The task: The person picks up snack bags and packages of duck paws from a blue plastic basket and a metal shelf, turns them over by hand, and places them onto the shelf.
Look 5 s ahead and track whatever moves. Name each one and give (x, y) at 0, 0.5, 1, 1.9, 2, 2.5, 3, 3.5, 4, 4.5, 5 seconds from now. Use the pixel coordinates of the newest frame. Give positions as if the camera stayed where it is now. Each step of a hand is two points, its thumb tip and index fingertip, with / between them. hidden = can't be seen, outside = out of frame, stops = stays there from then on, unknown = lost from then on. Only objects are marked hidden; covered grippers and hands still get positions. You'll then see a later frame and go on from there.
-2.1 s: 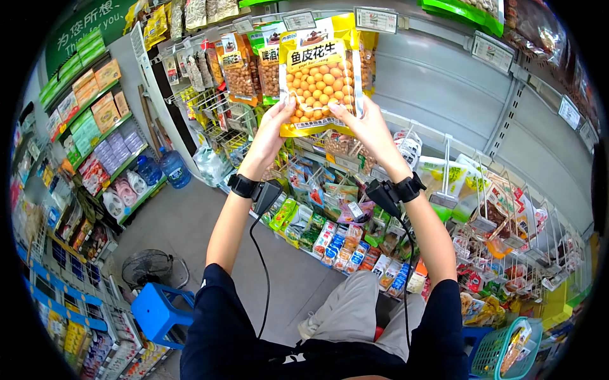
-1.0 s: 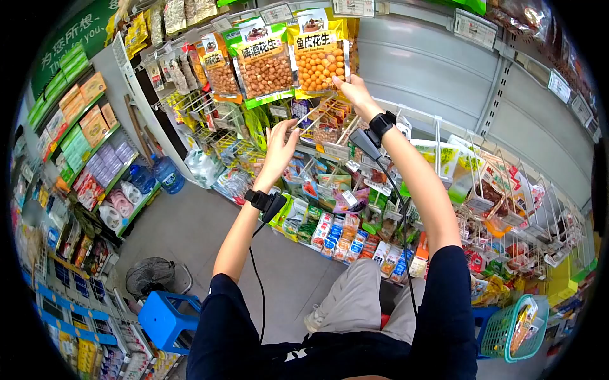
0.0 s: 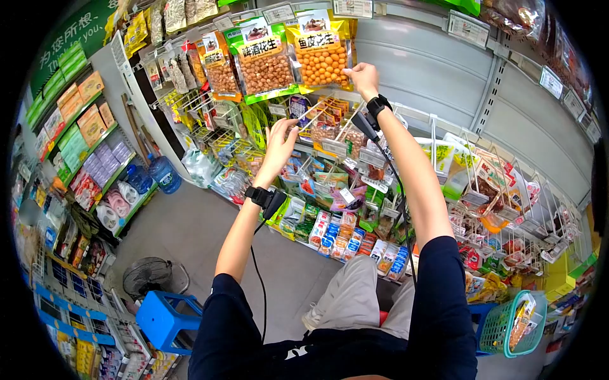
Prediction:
yellow bag of coated peanuts: (321, 51) (325, 51) (322, 53) (334, 50) (333, 51) (320, 52) (322, 62) stops
left hand: (297, 128)/(297, 120) (295, 129)/(296, 121) (294, 121)/(291, 112) (268, 74)/(242, 69) (269, 76)/(243, 70) (270, 96)/(245, 80) (296, 113)/(292, 102) (297, 175)/(299, 164) (319, 256)/(322, 256) (368, 275)/(369, 274) (418, 285)/(419, 285)
right hand: (342, 69)/(352, 74) (349, 64)/(357, 69) (335, 71)/(349, 75) (351, 66)/(365, 66) (349, 67)/(363, 68) (337, 79)/(350, 84) (355, 105)/(359, 104) (420, 162)/(416, 170) (421, 255)/(416, 262) (452, 290)/(446, 297) (482, 327)/(475, 331)

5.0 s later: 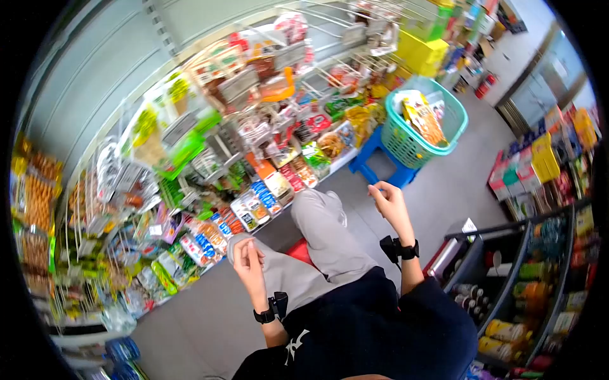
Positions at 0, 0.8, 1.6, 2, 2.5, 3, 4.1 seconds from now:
yellow bag of coated peanuts: hidden hidden (425, 111) (438, 113) (433, 107) (388, 127) (277, 180)
left hand: (251, 242)/(254, 239) (279, 220)/(281, 218) (295, 212)/(298, 211) (298, 212)/(301, 210) (289, 218)/(293, 215) (306, 207)/(304, 195) (271, 232)/(265, 221)
right hand: (373, 185)/(373, 194) (431, 133)/(433, 131) (420, 127)/(430, 114) (436, 122)/(437, 120) (446, 111)/(445, 107) (416, 137)/(411, 126) (314, 211)/(311, 176)

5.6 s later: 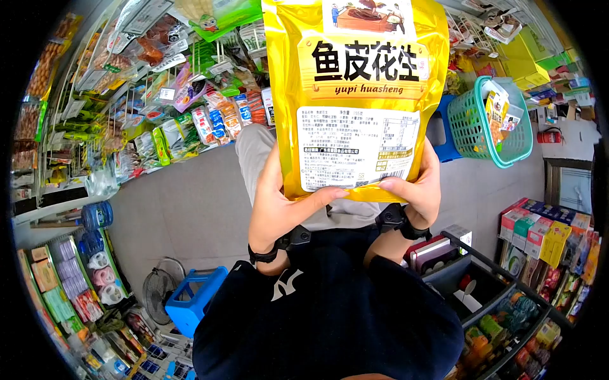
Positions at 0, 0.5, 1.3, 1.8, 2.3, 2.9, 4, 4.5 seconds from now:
yellow bag of coated peanuts: (354, 87) (355, 86) (360, 90) (358, 93) (345, 96) (339, 97) (356, 95) (348, 101)
left hand: (339, 189)/(315, 131) (341, 185)/(316, 128) (339, 182)/(315, 130) (339, 178)/(317, 130) (331, 163)/(312, 127) (326, 155)/(309, 123) (329, 167)/(315, 129) (322, 154)/(311, 126)
right hand: (379, 182)/(392, 124) (378, 175)/(390, 125) (382, 165)/(390, 127) (381, 167)/(389, 127) (368, 167)/(377, 131) (364, 162)/(370, 135) (385, 155)/(387, 132) (375, 160)/(378, 136)

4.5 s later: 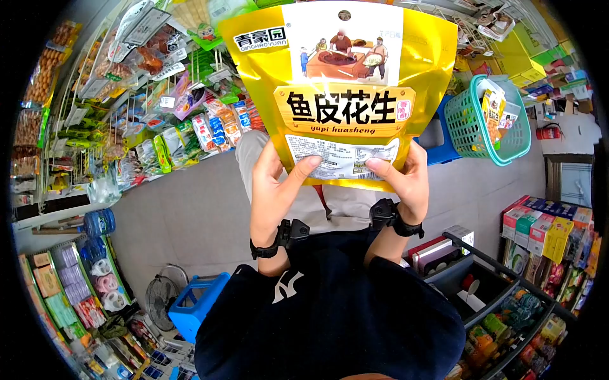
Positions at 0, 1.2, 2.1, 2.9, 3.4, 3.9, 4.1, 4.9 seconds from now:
yellow bag of coated peanuts: (341, 104) (364, 96) (380, 101) (345, 107) (321, 94) stops
left hand: (316, 157)/(305, 130) (324, 164)/(314, 135) (329, 165)/(331, 137) (311, 173)/(288, 133) (298, 164)/(268, 131) (315, 176)/(277, 131) (320, 179)/(279, 131) (313, 169)/(273, 131)
right hand: (369, 161)/(371, 138) (386, 148)/(384, 125) (318, 177)/(339, 110) (367, 155)/(376, 116) (352, 172)/(358, 124) (344, 184)/(365, 119) (344, 179)/(367, 112) (341, 169)/(359, 121)

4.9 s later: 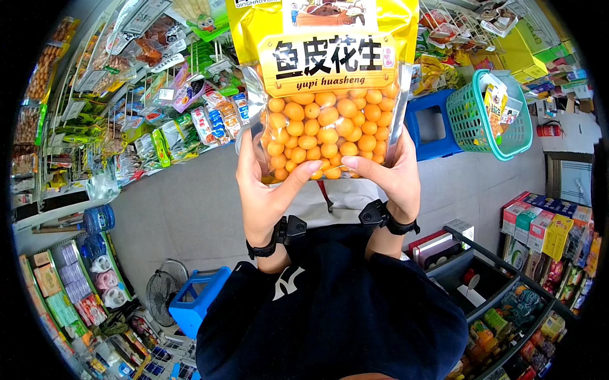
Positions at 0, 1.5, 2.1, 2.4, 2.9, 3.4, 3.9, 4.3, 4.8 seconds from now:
yellow bag of coated peanuts: (325, 78) (321, 102) (323, 105) (327, 104) (335, 94) (266, 79) (144, 104) (89, 135) (52, 166)
left hand: (319, 158)/(277, 119) (298, 146)/(281, 118) (300, 146)/(283, 117) (306, 147)/(288, 117) (309, 159)/(290, 121) (254, 160)/(234, 127) (161, 178)/(147, 157) (119, 196)/(114, 179) (79, 207)/(73, 188)
right hand: (347, 158)/(366, 110) (349, 149)/(358, 112) (345, 145)/(367, 96) (344, 144)/(383, 90) (347, 132)/(387, 87) (284, 121)/(312, 65) (200, 165)/(194, 119) (142, 178)/(138, 140) (84, 189)/(80, 158)

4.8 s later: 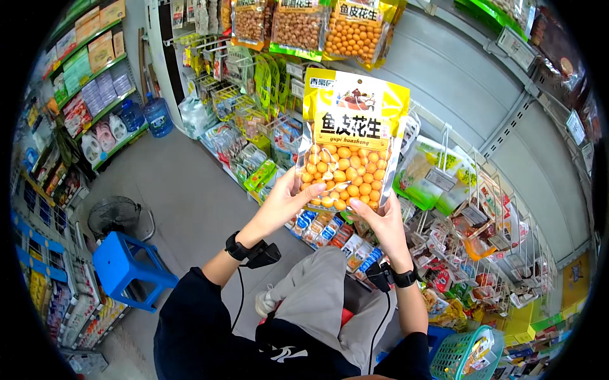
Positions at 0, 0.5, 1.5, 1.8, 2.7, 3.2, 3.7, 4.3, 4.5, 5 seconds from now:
yellow bag of coated peanuts: (350, 141) (333, 77) (336, 23) (335, 22) (337, 23) (338, 20) (340, 24) (344, 23) stops
left hand: (322, 183)/(322, 162) (309, 105)/(311, 93) (313, 39)/(317, 33) (311, 38)/(315, 36) (310, 36)/(315, 35) (310, 33)/(316, 30) (311, 36)/(316, 33) (317, 38)/(318, 35) stops
right hand: (357, 197)/(364, 179) (349, 117)/(350, 107) (350, 47)/(350, 44) (349, 46)/(350, 45) (348, 46)/(350, 42) (349, 41)/(350, 37) (348, 47)/(349, 42) (351, 51)/(351, 47) stops

